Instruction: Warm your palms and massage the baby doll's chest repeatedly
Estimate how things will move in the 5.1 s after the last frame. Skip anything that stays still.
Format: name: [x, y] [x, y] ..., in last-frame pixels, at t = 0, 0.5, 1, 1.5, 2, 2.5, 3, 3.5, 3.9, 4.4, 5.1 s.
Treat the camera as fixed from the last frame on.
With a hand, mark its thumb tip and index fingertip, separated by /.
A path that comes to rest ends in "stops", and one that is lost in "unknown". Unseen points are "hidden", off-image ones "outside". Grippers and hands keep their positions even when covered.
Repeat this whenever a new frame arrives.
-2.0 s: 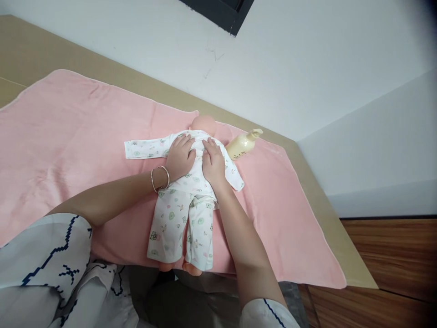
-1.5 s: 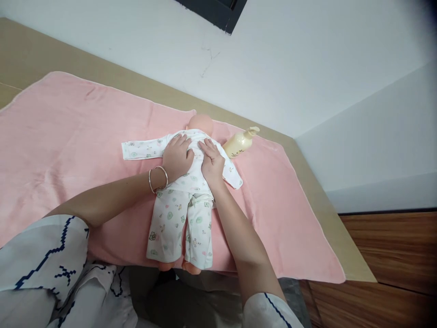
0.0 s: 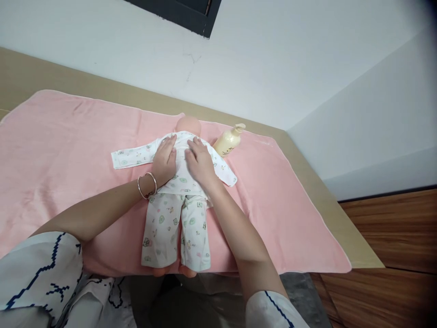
left hand: [175, 147]/[178, 135] [176, 147]/[180, 141] [176, 150]/[181, 142] [176, 150]/[181, 142] [177, 150]/[181, 143] [182, 150]/[184, 137] [205, 115]/[224, 123] [218, 109]/[227, 117] [201, 124]/[212, 127] [179, 129]/[191, 133] [168, 118]/[190, 125]
right hand: [188, 150]/[187, 140] [191, 150]/[187, 137] [186, 155]/[183, 143] [186, 155]/[182, 144] [186, 155]/[183, 144] [187, 153]/[185, 142] [235, 141]/[246, 118] [230, 143]/[236, 123] [229, 144]/[236, 123] [223, 149]/[233, 126] [147, 206]/[167, 149]

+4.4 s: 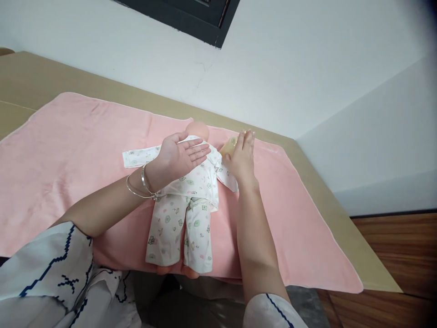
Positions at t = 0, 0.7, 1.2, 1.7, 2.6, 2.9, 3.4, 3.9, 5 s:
left hand: [189, 133]/[199, 137] [180, 123]/[199, 130] [200, 140]/[235, 136] unknown
right hand: [230, 155]/[240, 132] [157, 203]/[179, 152] [174, 189]/[213, 145] [178, 197]/[207, 144] [198, 161]/[185, 149] [188, 162]/[181, 153] [194, 159]/[200, 149] [195, 158]/[202, 149] [201, 153]/[201, 146]

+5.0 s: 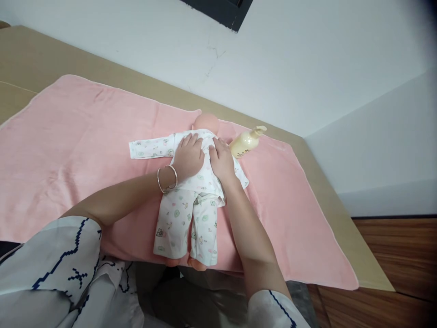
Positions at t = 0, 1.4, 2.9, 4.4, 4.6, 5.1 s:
right hand: [211, 147]/[210, 139] [209, 149]/[206, 153] [212, 149]/[213, 143] [208, 146]/[208, 140] [207, 147]/[210, 141] [207, 146]/[211, 137]

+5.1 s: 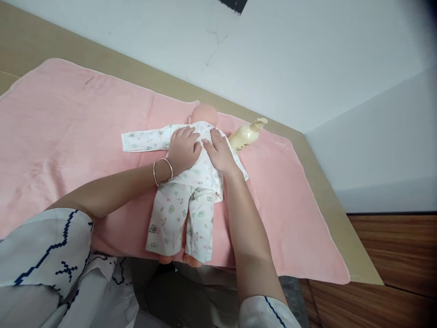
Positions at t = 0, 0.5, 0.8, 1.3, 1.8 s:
left hand: [196, 142]/[200, 136] [194, 138]/[196, 126] stops
right hand: [203, 139]/[208, 129] [199, 145]/[194, 133] [204, 139]/[202, 129] [203, 140]/[201, 129] [210, 135]/[210, 122]

